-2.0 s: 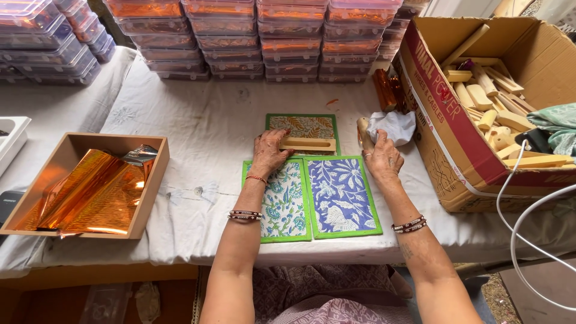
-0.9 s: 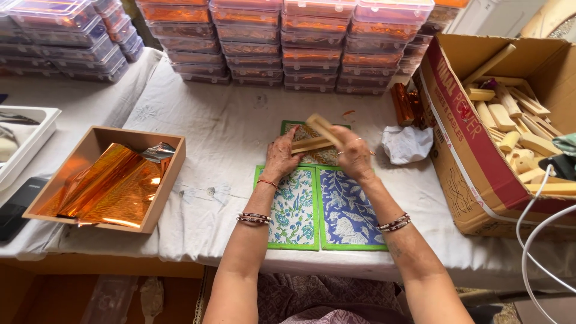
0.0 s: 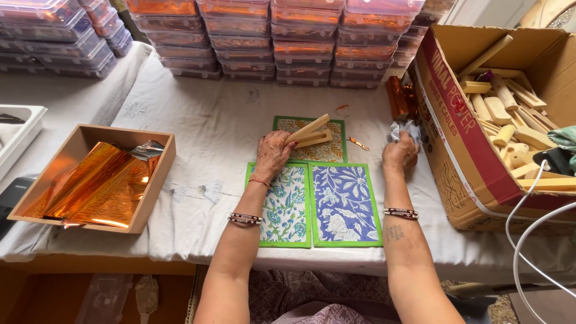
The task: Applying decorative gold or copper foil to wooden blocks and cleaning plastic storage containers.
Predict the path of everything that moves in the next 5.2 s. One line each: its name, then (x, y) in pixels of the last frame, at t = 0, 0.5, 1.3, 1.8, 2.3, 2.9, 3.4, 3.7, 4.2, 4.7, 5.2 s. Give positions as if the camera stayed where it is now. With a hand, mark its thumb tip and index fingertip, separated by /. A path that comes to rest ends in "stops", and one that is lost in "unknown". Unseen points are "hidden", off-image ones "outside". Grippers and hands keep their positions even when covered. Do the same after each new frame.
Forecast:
rounded wooden block with hole: (306, 130) (337, 124) (336, 109) (333, 150) (314, 126) (314, 124) (324, 124) (334, 147) (303, 119) (309, 143) (336, 141)
white cloth: (402, 132) (311, 131) (315, 117) (362, 114) (341, 127) (352, 132) (297, 140) (343, 114) (316, 124) (320, 136) (374, 119)
left hand: (296, 143)/(292, 136) (316, 149)/(319, 150) (308, 141)/(314, 142) (324, 147)/(330, 144) (307, 138)/(308, 133) (303, 133)/(306, 133) (297, 139)/(307, 142) (321, 145)/(326, 151) (313, 143)/(310, 134) (293, 131)/(295, 131) (316, 146)/(319, 146)
right hand: (396, 143)/(399, 129) (310, 150)/(309, 138) (308, 151)/(314, 149) (357, 128)/(356, 125) (329, 141)/(329, 134) (352, 151)/(345, 131) (299, 158)/(302, 138) (341, 128)/(348, 123) (312, 142)/(318, 125) (316, 145)/(324, 138) (382, 121)/(381, 124)

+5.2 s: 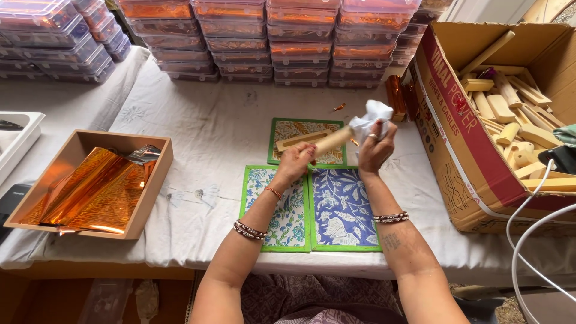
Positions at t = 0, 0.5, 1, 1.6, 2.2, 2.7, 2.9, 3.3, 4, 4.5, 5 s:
slotted wooden block: (303, 140) (303, 140) (307, 140) (324, 159) (327, 135) (341, 140) (326, 123) (330, 124) (327, 146) (325, 147) (313, 139)
rounded wooden block with hole: (330, 142) (327, 155) (333, 156) (333, 156) (333, 156) (333, 156) (333, 156) (333, 156) (333, 156) (333, 156) (319, 156)
white cloth: (371, 120) (347, 126) (357, 124) (326, 135) (323, 128) (367, 117) (351, 119) (331, 129) (350, 118) (376, 128) (371, 132)
left hand: (313, 148)/(317, 148) (318, 149)/(317, 161) (296, 154)/(289, 137) (321, 149)/(328, 156) (306, 137)/(315, 148) (318, 145)/(324, 156) (315, 143)/(319, 133) (325, 158)/(328, 146) (314, 155)/(314, 133) (319, 168)/(313, 150) (301, 146)/(297, 144)
right hand: (380, 122)/(378, 125) (350, 125)/(357, 128) (361, 125)/(366, 126) (330, 138)/(334, 132) (323, 145)/(334, 134) (371, 120)/(372, 120) (361, 124)/(358, 121) (325, 136)/(338, 120) (349, 124)/(359, 121) (355, 132)/(368, 117) (325, 161)/(323, 147)

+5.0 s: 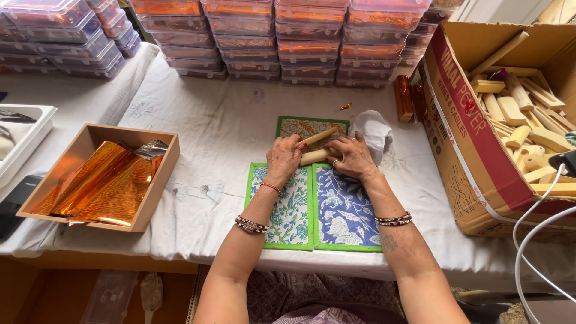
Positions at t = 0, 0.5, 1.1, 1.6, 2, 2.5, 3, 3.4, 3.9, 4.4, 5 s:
slotted wooden block: (316, 138) (295, 137) (314, 153) stops
rounded wooden block with hole: (322, 155) (327, 136) (318, 148) (316, 149) (315, 145) (313, 147) (318, 154) (318, 157) (321, 157) (326, 159) (325, 158)
left hand: (305, 145)/(301, 142) (294, 146)/(290, 124) (312, 154)/(310, 142) (305, 158)/(309, 138) (304, 155)/(307, 137) (309, 153)/(307, 137) (310, 146)/(310, 138) (246, 136)/(245, 136) (162, 172)/(152, 167) (151, 172)/(146, 169) (153, 175)/(148, 176)
right hand: (328, 159)/(327, 146) (336, 146)/(335, 132) (332, 155)/(322, 141) (329, 159)/(316, 144) (329, 153)/(322, 137) (334, 157)/(320, 138) (330, 154)/(322, 138) stops

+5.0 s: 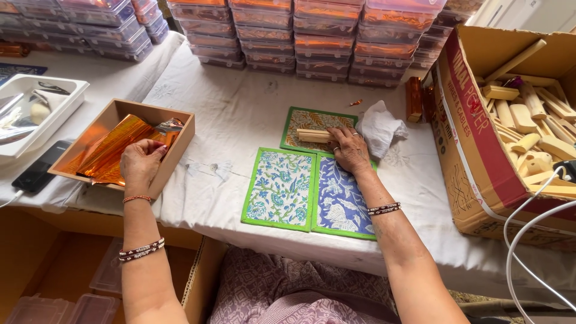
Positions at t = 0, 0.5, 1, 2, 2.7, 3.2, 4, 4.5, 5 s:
copper and silver foil sheet: (128, 149) (130, 149) (136, 147) (133, 143) (132, 142) (130, 147) (150, 74) (266, 117) (278, 142)
left hand: (166, 148)/(162, 148) (163, 147)/(156, 148) (151, 138)/(148, 147) (125, 122)/(122, 130) (134, 118)/(133, 118) (135, 116)/(135, 117) (127, 68)/(128, 65) (298, 149)/(305, 149) (299, 147)/(288, 143)

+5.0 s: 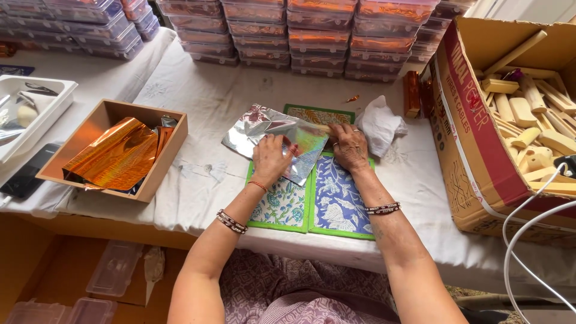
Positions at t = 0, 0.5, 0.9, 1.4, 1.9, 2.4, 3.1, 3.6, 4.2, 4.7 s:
slotted wooden block: (322, 131) (342, 117) (342, 116) (341, 117) (313, 125) (313, 138) (339, 109) (323, 116) (334, 116) (313, 143)
rounded wooden block with hole: (322, 127) (346, 112) (345, 111) (345, 112) (314, 119) (313, 132) (343, 105) (326, 112) (337, 112) (314, 139)
copper and silver foil sheet: (275, 141) (275, 134) (283, 125) (317, 128) stops
left hand: (296, 146)/(285, 142) (314, 150)/(306, 134) (312, 141)/(317, 138) (313, 145)/(320, 141) (289, 121)/(290, 104) (310, 133)/(307, 128) (312, 137)/(307, 123) (301, 117)/(295, 102) (314, 146)/(314, 133) (300, 121)/(299, 118)
right hand: (332, 138)/(331, 124) (351, 127)/(357, 114) (352, 129)/(357, 114) (351, 128)/(357, 115) (319, 134)/(327, 118) (318, 150)/(315, 131) (349, 126)/(353, 114) (344, 129)/(344, 113) (347, 129)/(349, 114) (321, 148)/(318, 132)

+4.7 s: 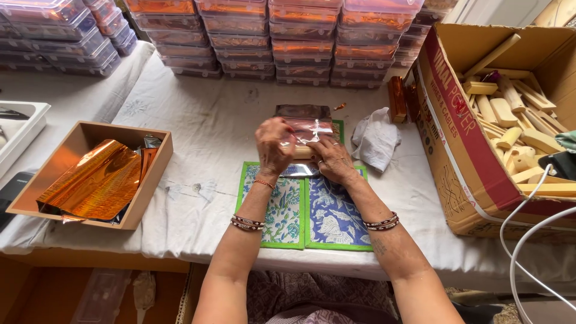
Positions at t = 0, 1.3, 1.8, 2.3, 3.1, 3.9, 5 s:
left hand: (289, 133)/(288, 130) (312, 167)/(307, 147) (292, 146)/(294, 142) (282, 134)/(280, 127) (300, 158)/(301, 143) (295, 145)/(293, 138) (294, 153)/(290, 138)
right hand: (312, 159)/(308, 144) (321, 159)/(314, 140) (318, 159)/(317, 139) (321, 146)/(322, 141) (346, 139)/(345, 128) (323, 145)/(321, 140) (324, 147)/(322, 138)

